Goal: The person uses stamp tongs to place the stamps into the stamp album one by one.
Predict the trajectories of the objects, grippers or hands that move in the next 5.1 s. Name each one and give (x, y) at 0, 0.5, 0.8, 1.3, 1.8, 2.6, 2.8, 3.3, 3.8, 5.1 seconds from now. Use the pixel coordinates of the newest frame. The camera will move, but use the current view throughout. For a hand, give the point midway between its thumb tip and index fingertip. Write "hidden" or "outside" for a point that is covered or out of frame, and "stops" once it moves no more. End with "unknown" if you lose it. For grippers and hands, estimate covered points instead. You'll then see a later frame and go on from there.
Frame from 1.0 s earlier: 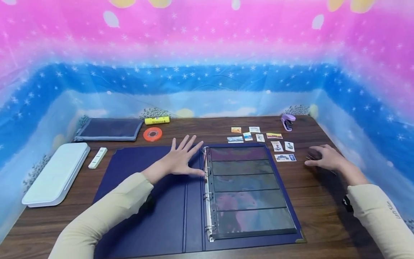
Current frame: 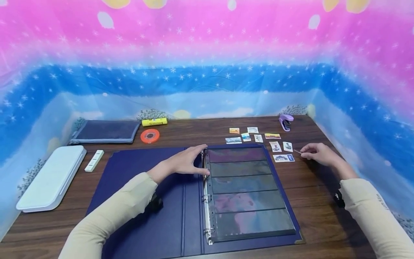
metal stamp tongs: (300, 153) (299, 155) (298, 157) (298, 159) (300, 154) (257, 133) (253, 132) (248, 126) (250, 127) (239, 145)
wide white and dark blue stamp: (283, 158) (283, 158) (283, 159) (283, 160) (285, 156) (240, 132) (237, 129) (232, 126) (234, 127) (228, 152)
right hand: (291, 152) (290, 154) (290, 156) (290, 158) (294, 154) (252, 132) (247, 130) (243, 127) (245, 127) (236, 143)

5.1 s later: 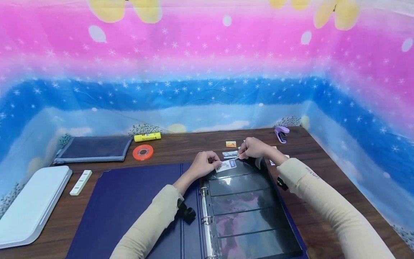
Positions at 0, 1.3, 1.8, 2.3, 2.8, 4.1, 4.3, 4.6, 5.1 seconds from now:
metal stamp tongs: (237, 158) (233, 165) (249, 148) (252, 146) (250, 145) (243, 162) stops
wide white and dark blue stamp: (226, 165) (222, 174) stops
small turquoise and white stamp: (244, 151) (244, 151) (244, 151) (244, 151) (243, 149) (237, 167) (237, 169) stops
right hand: (234, 156) (230, 162) (245, 147) (247, 145) (245, 144) (240, 159) stops

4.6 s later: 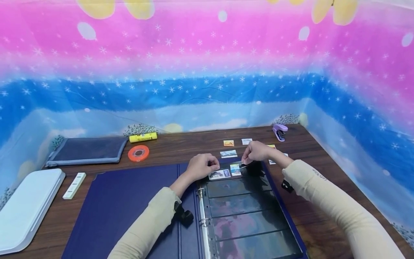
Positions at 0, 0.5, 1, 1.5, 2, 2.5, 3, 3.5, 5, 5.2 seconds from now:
metal stamp tongs: (242, 164) (241, 164) (253, 152) (261, 145) (260, 147) (260, 148) (260, 142) (254, 150) (257, 155) (262, 154)
small cream upright stamp: (254, 151) (254, 151) (254, 151) (254, 151) (254, 151) (253, 153) (253, 147) (248, 157) (247, 170) (247, 170)
left hand: (215, 165) (217, 165) (228, 165) (230, 165) (232, 164) (234, 164) (234, 163) (235, 162) (232, 160) (225, 166)
right hand: (239, 161) (237, 161) (247, 151) (257, 145) (255, 146) (256, 146) (257, 140) (250, 147) (253, 153) (259, 151)

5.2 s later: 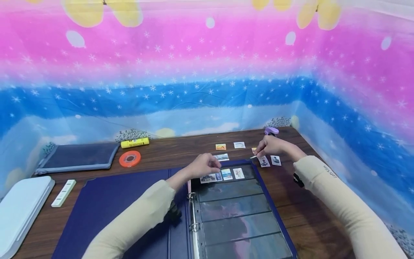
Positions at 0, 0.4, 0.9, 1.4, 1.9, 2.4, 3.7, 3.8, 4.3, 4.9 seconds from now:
metal stamp tongs: (254, 157) (245, 152) (231, 144) (230, 144) (228, 142) (226, 151) (220, 182) (220, 183) (218, 187) (228, 158)
orange and yellow stamp: (221, 147) (221, 147) (221, 147) (221, 147) (220, 146) (217, 155) (211, 190) (211, 190) (209, 194) (209, 194)
left hand: (216, 169) (208, 187) (206, 188) (206, 188) (206, 188) (206, 187) stops
right hand: (250, 154) (241, 150) (228, 144) (226, 143) (224, 141) (223, 149) (217, 179) (217, 180) (214, 183) (223, 158)

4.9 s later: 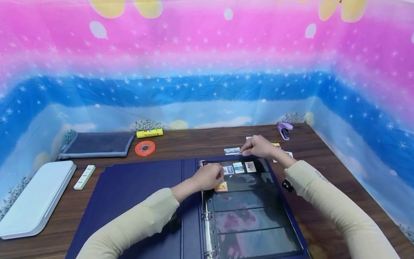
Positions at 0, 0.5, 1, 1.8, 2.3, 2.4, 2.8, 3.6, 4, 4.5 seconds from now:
metal stamp tongs: (241, 152) (243, 146) (245, 142) (250, 171) (250, 173) (250, 174) (250, 175) (270, 158) (284, 153) (283, 151)
wide pale blue landscape stamp: (232, 151) (232, 151) (232, 146) (238, 177) (239, 181) stops
left hand: (217, 177) (218, 176) (218, 176) (220, 177) (220, 176) (220, 176) (220, 176) (226, 174) (228, 176) (231, 176)
right hand: (236, 152) (240, 145) (241, 141) (247, 167) (247, 170) (247, 171) (247, 171) (265, 157) (278, 151) (278, 149)

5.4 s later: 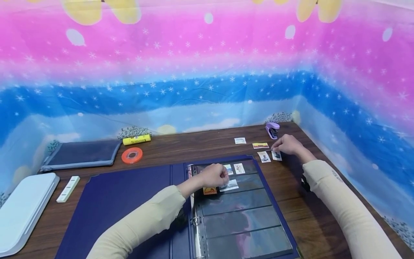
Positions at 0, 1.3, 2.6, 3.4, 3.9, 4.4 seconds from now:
metal stamp tongs: (270, 150) (269, 142) (253, 172) (253, 173) (260, 160) (257, 144)
white stamp with purple figure: (264, 157) (260, 152) (247, 180) stops
left hand: (222, 178) (222, 178) (228, 177) (228, 177) (223, 183) (214, 198)
right hand: (266, 148) (263, 142) (250, 169) (250, 168) (256, 158) (251, 143)

